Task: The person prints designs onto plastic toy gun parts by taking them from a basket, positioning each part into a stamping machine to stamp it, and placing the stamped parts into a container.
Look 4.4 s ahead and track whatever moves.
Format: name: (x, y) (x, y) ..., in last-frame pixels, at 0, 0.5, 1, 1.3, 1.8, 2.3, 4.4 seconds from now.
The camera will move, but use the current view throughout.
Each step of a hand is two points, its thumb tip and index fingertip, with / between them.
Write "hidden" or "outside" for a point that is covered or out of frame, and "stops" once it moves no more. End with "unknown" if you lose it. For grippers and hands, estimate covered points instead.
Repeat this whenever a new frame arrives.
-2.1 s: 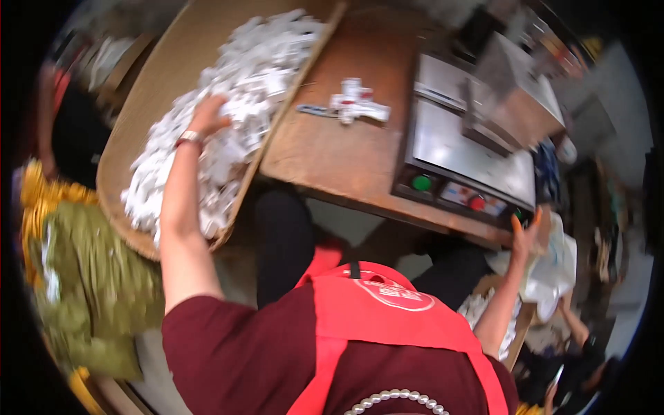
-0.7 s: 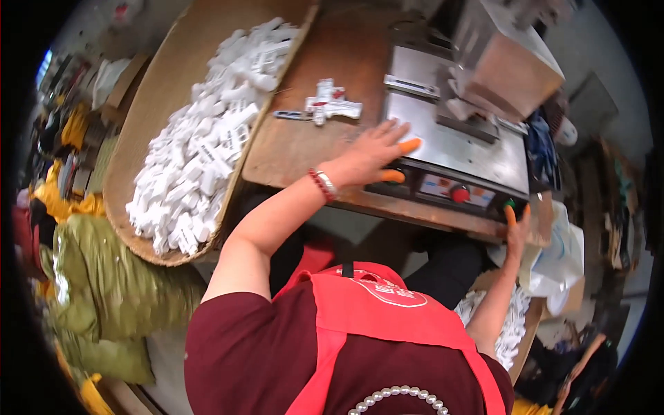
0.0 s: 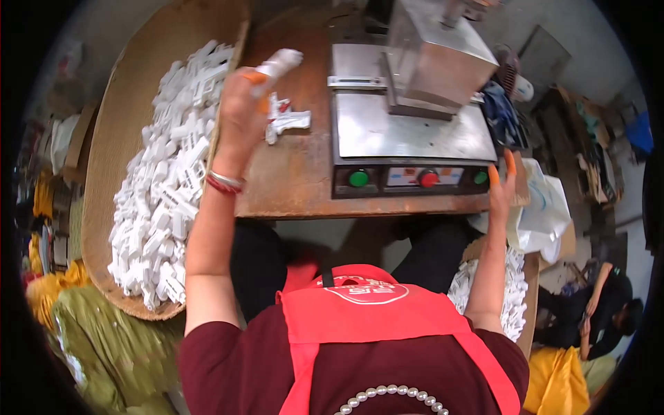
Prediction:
white plastic toy gun part: (427, 97) (427, 99) (539, 302) hidden hidden hidden hidden
white plastic toy gun part: (274, 68) (396, 125) (438, 95) (423, 100) (423, 100) (423, 100) hidden
white plastic toy gun part: hidden hidden hidden hidden (203, 135) (358, 115) (408, 96)
left hand: (267, 95)/(268, 81) (358, 146)/(362, 118) (416, 100)/(414, 88) (374, 175)/(379, 138) (204, 151)/(206, 125) (332, 103)/(319, 99) (367, 81)/(351, 67)
right hand: (493, 168)/(508, 154) (445, 91)/(448, 85) (541, 218)/(552, 206) (484, 177)/(499, 164) (492, 179)/(503, 168) (443, 104)/(444, 95) (453, 108)/(452, 95)

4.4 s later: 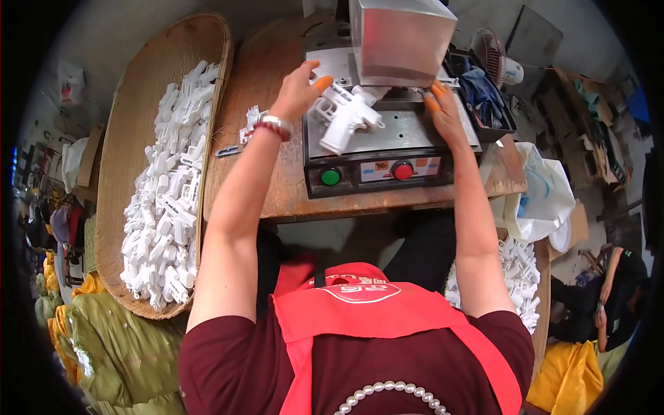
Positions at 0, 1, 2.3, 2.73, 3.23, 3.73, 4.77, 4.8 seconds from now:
white plastic toy gun part: (348, 114) (394, 88) (388, 91) (557, 263) hidden hidden hidden hidden
white plastic toy gun part: hidden hidden (357, 119) (407, 86) (378, 87) (437, 129) (545, 248) (553, 260)
white plastic toy gun part: hidden hidden hidden hidden hidden (208, 123) (398, 86) (396, 84)
left hand: (333, 84)/(320, 73) (357, 158)/(360, 116) (344, 146)/(338, 119) (390, 93)/(385, 81) (333, 164)/(332, 132) (210, 137)/(202, 123) (390, 90)/(387, 82) (387, 94)/(384, 83)
right hand: (428, 99)/(426, 86) (479, 171)/(494, 150) (416, 86)/(420, 80) (558, 217)/(569, 205) (474, 168)/(488, 153) (484, 174)/(498, 158) (566, 223)/(579, 215) (551, 212)/(564, 201)

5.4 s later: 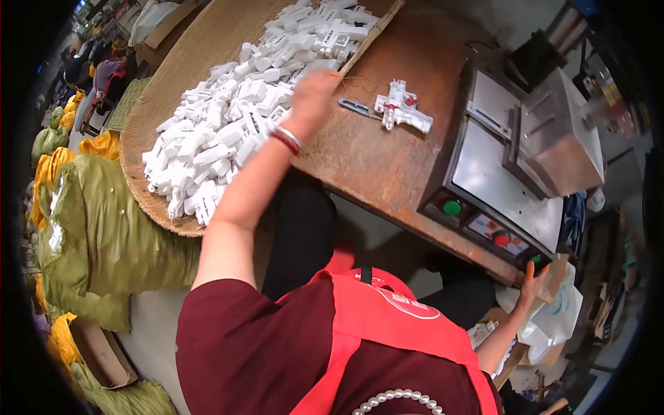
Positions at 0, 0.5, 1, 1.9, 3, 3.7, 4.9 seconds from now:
white plastic toy gun part: hidden (297, 79) (475, 148) (527, 161) (536, 165) hidden hidden
left hand: (339, 97)/(342, 84) (288, 89)/(294, 70) (450, 163)/(471, 140) (452, 195)/(470, 164) (458, 176)/(478, 143) (469, 181)/(487, 162) (360, 117)/(377, 106)
right hand: (532, 261)/(546, 256) (537, 256)/(557, 249) (548, 173)/(553, 171) (532, 256)/(544, 251) (544, 165)/(550, 164) (534, 280)/(548, 274) (534, 262)/(547, 256)

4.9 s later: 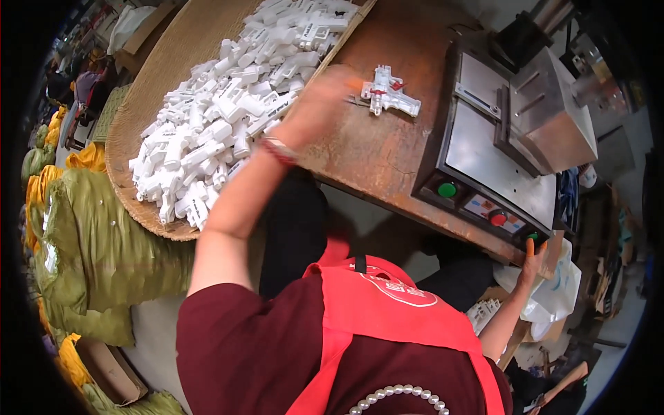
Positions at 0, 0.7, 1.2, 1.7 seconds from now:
white plastic toy gun part: hidden (479, 138) (526, 143) (518, 136)
left hand: (343, 104)/(360, 92) (437, 149)/(454, 118) (507, 136)/(507, 129) (447, 182)/(468, 149)
right hand: (530, 237)/(542, 231) (533, 160)/(538, 148) (576, 295)/(589, 292) (528, 227)/(545, 221)

